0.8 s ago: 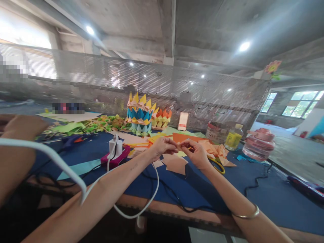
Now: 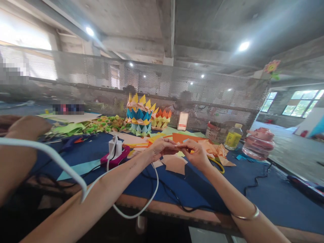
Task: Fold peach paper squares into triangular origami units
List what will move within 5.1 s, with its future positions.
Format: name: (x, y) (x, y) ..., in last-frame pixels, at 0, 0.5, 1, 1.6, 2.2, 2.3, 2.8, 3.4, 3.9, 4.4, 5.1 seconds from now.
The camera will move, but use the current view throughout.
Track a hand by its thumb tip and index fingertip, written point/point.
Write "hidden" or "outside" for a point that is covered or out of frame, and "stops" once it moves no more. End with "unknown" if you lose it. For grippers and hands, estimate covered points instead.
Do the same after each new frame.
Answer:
left hand: (177, 147)/(175, 144) (179, 144)/(176, 145) (179, 146)/(176, 145) (180, 145)/(175, 144) (181, 147)/(176, 146) (182, 147)/(176, 145) (181, 147)/(179, 149) (181, 144)/(175, 149) (179, 146)/(176, 150) (177, 146)/(174, 151) (175, 146)/(172, 150)
right hand: (181, 148)/(176, 147) (181, 148)/(176, 147) (181, 148)/(178, 148) (181, 144)/(180, 147) (178, 148)/(180, 150) (178, 148)/(181, 150) (179, 147)/(181, 149) (178, 147)/(179, 152) (177, 148)/(178, 152) (177, 148)/(179, 153) (181, 146)/(181, 149)

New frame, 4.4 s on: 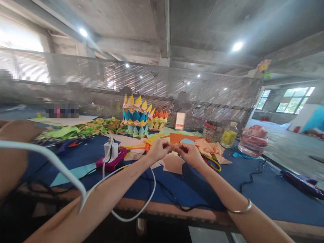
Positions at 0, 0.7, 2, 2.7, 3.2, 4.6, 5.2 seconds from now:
peach paper square: (173, 163) (173, 163) (172, 162) (172, 154) (172, 144) (174, 146) (174, 146)
left hand: (175, 145)/(171, 151) (172, 146)/(169, 150) (171, 145)/(168, 151) (173, 140)/(171, 143) (173, 143)/(171, 144) (178, 146)/(178, 146) (178, 145)/(177, 146)
right hand: (174, 148)/(177, 153) (178, 145)/(178, 149) (175, 156)/(178, 155) (177, 152)/(182, 155) (182, 146)/(182, 138) (181, 142)/(184, 144) (182, 142)/(181, 147)

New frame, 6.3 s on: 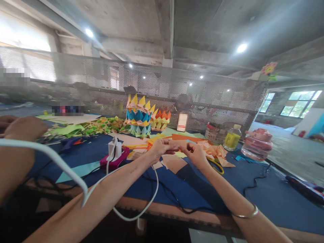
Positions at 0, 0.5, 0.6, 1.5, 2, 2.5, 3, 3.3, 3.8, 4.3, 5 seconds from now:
right hand: (180, 147)/(185, 152) (180, 146)/(183, 151) (181, 146)/(183, 151) (179, 149)/(178, 144) (187, 146)/(185, 139) (182, 145)/(187, 151) (181, 146)/(187, 147) (182, 145)/(187, 139) (182, 145)/(186, 140) (181, 147)/(184, 141) (179, 149)/(182, 141)

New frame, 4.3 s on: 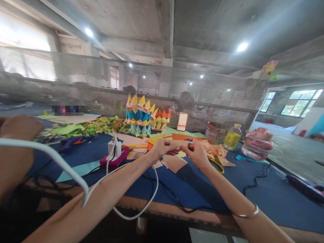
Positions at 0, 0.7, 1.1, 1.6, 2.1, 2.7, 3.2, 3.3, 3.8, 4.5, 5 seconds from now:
left hand: (181, 145)/(179, 148) (180, 148)/(177, 150) (180, 148)/(176, 151) (178, 147)/(174, 150) (181, 149)/(176, 152) (176, 146)/(170, 147) (180, 151)/(174, 153) (180, 150)/(173, 153) (178, 150)/(169, 151) (173, 147)/(172, 149) (179, 150)/(173, 152)

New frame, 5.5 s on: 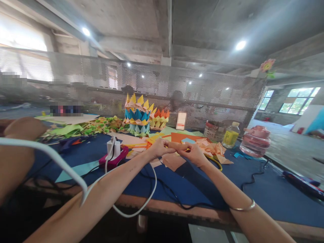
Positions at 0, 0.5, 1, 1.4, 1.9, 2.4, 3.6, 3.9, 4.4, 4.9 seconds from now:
left hand: (178, 152)/(176, 149) (176, 149)/(170, 150) (173, 148)/(168, 149) (172, 148)/(167, 148) (172, 148)/(166, 150) (173, 149)/(166, 150) (171, 146)/(168, 149) (178, 146)/(177, 140) (174, 154)/(176, 151) (175, 148)/(175, 145)
right hand: (178, 150)/(178, 150) (180, 149)/(184, 152) (182, 148)/(183, 150) (183, 148)/(183, 149) (185, 141)/(182, 145) (180, 146)/(182, 149) (180, 147)/(179, 145) (181, 147)/(179, 147) (182, 152)/(177, 151) (179, 148)/(176, 148)

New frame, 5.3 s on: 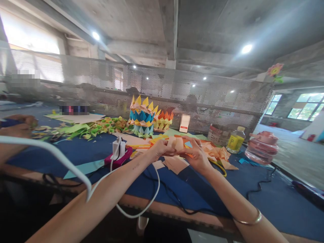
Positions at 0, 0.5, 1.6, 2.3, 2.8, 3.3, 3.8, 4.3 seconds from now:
peach paper square: (176, 144) (178, 145) (180, 144) (178, 144) (181, 143) (184, 140) (180, 142) (181, 141)
left hand: (178, 151)/(178, 148) (180, 153)/(179, 149) (182, 155)/(182, 150) (184, 156)/(182, 149) (182, 151)/(183, 142) (174, 150)/(185, 149) (183, 151)/(181, 150) (182, 150)/(177, 136)
right hand: (181, 153)/(177, 152) (181, 152)/(180, 152) (182, 148)/(187, 141) (181, 148)/(182, 153) (182, 146)/(185, 153) (185, 145)/(187, 152) (182, 147)/(184, 154) (181, 147)/(182, 152)

